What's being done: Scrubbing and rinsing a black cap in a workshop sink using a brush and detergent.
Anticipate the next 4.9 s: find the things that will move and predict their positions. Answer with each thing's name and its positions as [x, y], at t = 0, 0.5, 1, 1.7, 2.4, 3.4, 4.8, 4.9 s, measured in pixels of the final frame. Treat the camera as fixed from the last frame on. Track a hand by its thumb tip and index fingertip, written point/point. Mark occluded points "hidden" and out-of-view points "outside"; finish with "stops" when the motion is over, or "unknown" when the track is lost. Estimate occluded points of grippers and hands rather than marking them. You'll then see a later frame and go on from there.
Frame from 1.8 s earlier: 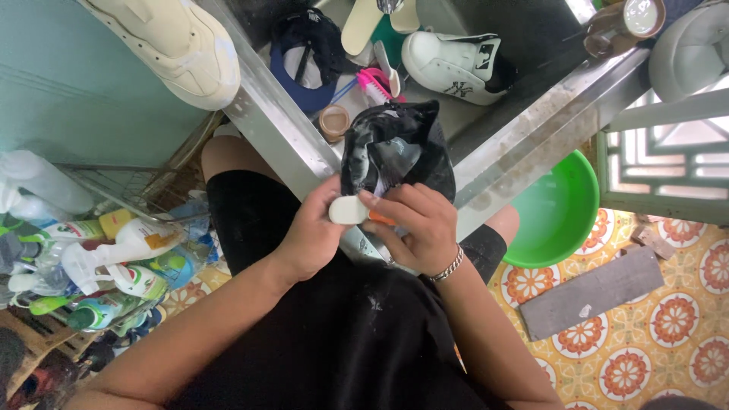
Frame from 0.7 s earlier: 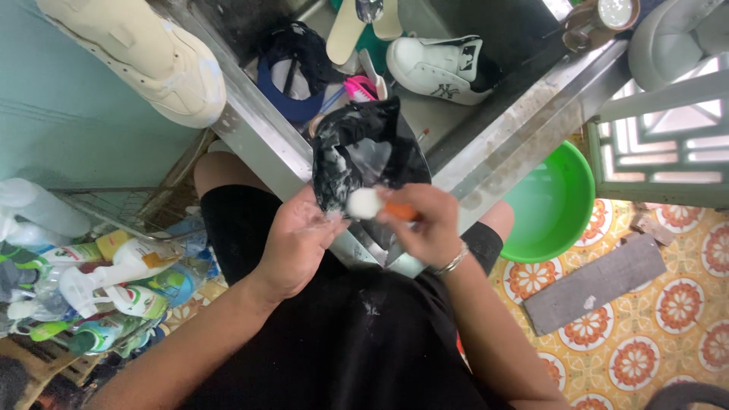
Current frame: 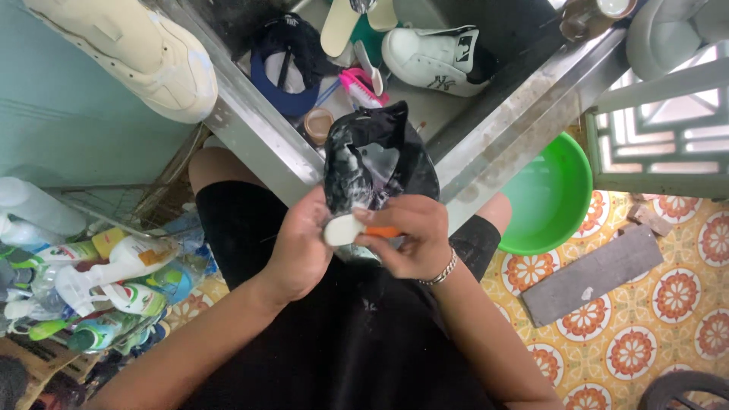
black cap: [378, 159] [373, 168] [358, 170] [346, 168] [363, 174] [356, 173] [349, 169] [331, 170]
white brush with orange handle: [359, 230] [360, 228] [374, 213] [363, 210] [348, 227] [374, 199] [427, 86] [417, 83]
left hand: [352, 222]/[360, 195] [335, 223]/[346, 191] [330, 226]/[339, 194] [329, 208]/[307, 176] [342, 229]/[324, 170] [344, 226]/[330, 177] [299, 137]/[308, 152] [281, 139]/[305, 141]
right hand: [359, 239]/[363, 219] [359, 237]/[368, 223] [371, 221]/[376, 206] [359, 218]/[365, 202] [346, 235]/[353, 214] [369, 206]/[380, 191] [404, 124]/[427, 93] [394, 111]/[412, 93]

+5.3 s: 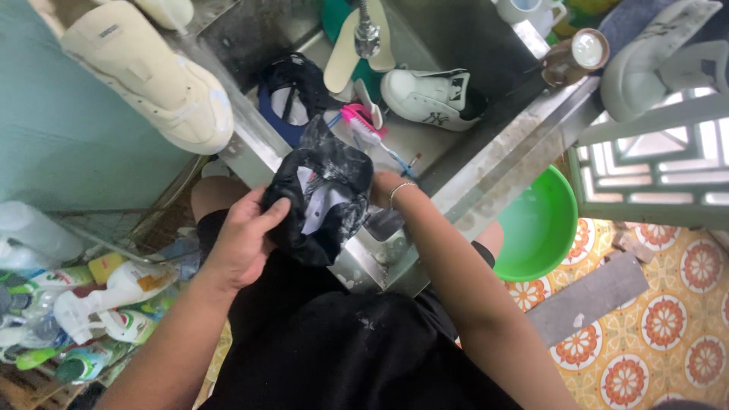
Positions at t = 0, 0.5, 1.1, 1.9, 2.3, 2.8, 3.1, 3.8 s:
black cap: [319, 194] [322, 199] [339, 217] [382, 225] [382, 243] [389, 220] [387, 242] [390, 247]
white brush with orange handle: [412, 142] [406, 175] [400, 204] [368, 242] [403, 217] [381, 241] [397, 224] [395, 225]
left hand: [286, 201]/[297, 186] [289, 198]/[276, 177] [323, 201]/[305, 199] [361, 238]/[377, 214] [357, 229]/[378, 216] [367, 259]/[380, 214] [367, 262]/[381, 215] [361, 263]/[381, 218]
right hand: [369, 193]/[370, 191] [402, 190]/[412, 179] [407, 221]/[402, 198] [371, 252]/[376, 230] [390, 234]/[395, 217] [377, 257]/[380, 235] [385, 247]/[388, 224] [396, 229]/[400, 208]

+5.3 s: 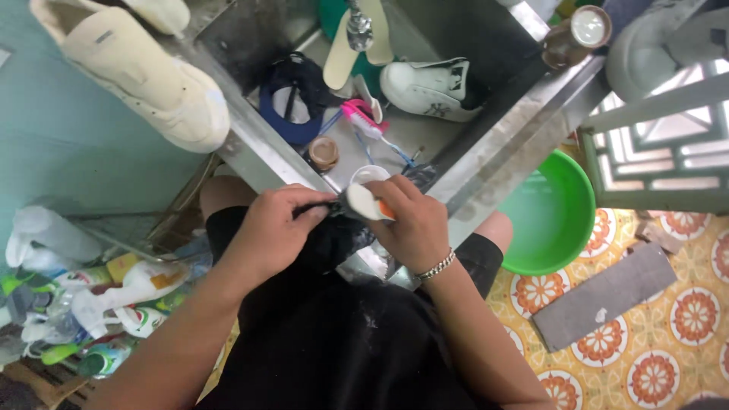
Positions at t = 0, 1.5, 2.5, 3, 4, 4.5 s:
black cap: [345, 228] [368, 207] [359, 203] [357, 221] [351, 205] [321, 217]
white brush with orange handle: [372, 205] [367, 247] [376, 219] [390, 208] [338, 231] [383, 151]
left hand: [325, 211]/[330, 193] [356, 227]/[378, 205] [347, 227]/[366, 205] [344, 232]/[362, 205] [320, 229]/[336, 205] [262, 208]/[286, 187]
right hand: [366, 217]/[367, 190] [372, 260]/[361, 227] [381, 231]/[375, 200] [391, 218]/[384, 189] [348, 234]/[347, 217] [365, 179]/[373, 164]

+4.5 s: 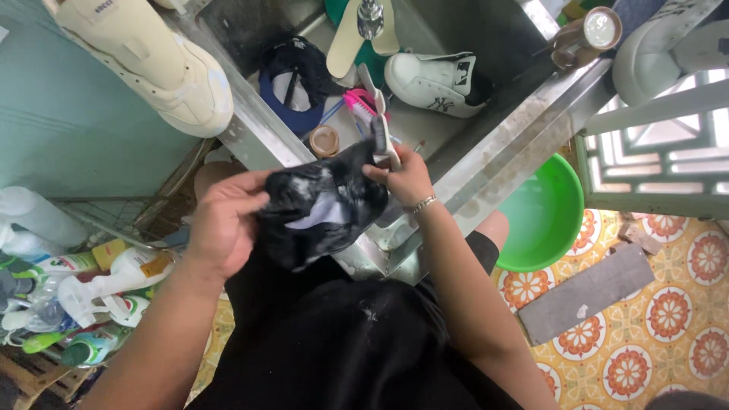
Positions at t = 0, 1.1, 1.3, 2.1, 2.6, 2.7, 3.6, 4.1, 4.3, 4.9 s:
black cap: [322, 207] [315, 117] [321, 114] [383, 125] [374, 118] [356, 122] [374, 128] [374, 136] [375, 130] [381, 129]
white brush with orange handle: [385, 142] hidden hidden [394, 156] [360, 178] [376, 176] [357, 186] [377, 175] [359, 193] [367, 192]
left hand: [265, 197]/[289, 176] [324, 155]/[329, 150] [328, 164]/[333, 151] [359, 184]/[348, 142] [345, 184]/[337, 140] [341, 187]/[336, 150] [350, 199]/[350, 165] [363, 200]/[361, 173] [364, 200]/[367, 180] [357, 200]/[360, 168]
right hand: [367, 170]/[374, 155] [408, 184]/[399, 168] [334, 162]/[357, 97] [395, 178]/[399, 166] [372, 190]/[384, 175] [373, 196]/[380, 177] [366, 197]/[376, 181] [380, 193]/[389, 178] [366, 205]/[376, 189] [386, 201]/[396, 186]

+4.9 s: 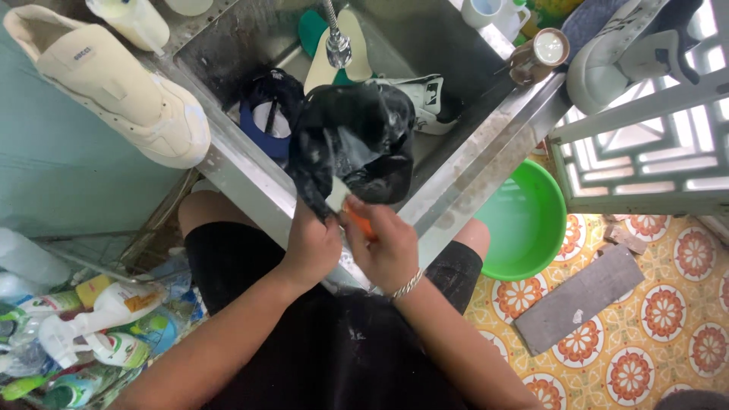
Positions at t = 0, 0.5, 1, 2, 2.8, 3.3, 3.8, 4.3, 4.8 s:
black cap: [351, 146] [334, 136] [303, 144] [328, 101] [414, 97] [416, 99] [421, 96] [416, 99] [407, 100]
white brush with orange handle: [347, 207] [374, 180] [382, 201] [366, 196] stops
left hand: [333, 214]/[333, 184] [327, 205]/[314, 166] [325, 210]/[319, 166] [335, 161]/[302, 118] outside outside [335, 74]/[344, 76] [338, 72]/[340, 81] [315, 42]/[350, 49]
right hand: [359, 213]/[367, 198] [372, 191]/[382, 180] [370, 213]/[381, 207] [370, 162]/[377, 122] [465, 82]/[437, 66] [465, 84]/[441, 70] [468, 80]/[443, 66] [462, 82]/[436, 70] [438, 77]/[416, 79]

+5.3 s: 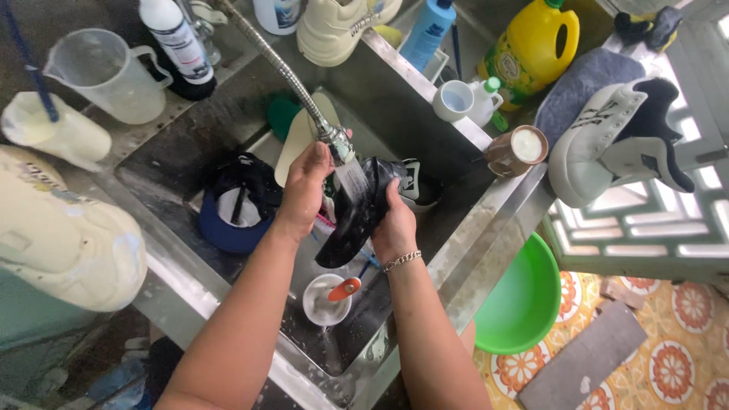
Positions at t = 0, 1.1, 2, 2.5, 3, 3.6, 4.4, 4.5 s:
black cap: [359, 207] [348, 212] [336, 214] [338, 199] [335, 192] [334, 177] [358, 181] [358, 177]
left hand: [321, 144]/[346, 137] [328, 148]/[334, 145] [310, 161]/[319, 159] [286, 138]/[317, 150] [299, 149]/[317, 154] [290, 143]/[309, 139] [304, 152]/[328, 151] [311, 152]/[322, 153]
right hand: [395, 178]/[367, 177] [379, 167]/[352, 180] [372, 166]/[341, 178] [367, 167]/[364, 168] [365, 148]/[364, 157] [356, 155]/[355, 150] [382, 169]/[380, 158] [387, 168]/[385, 160]

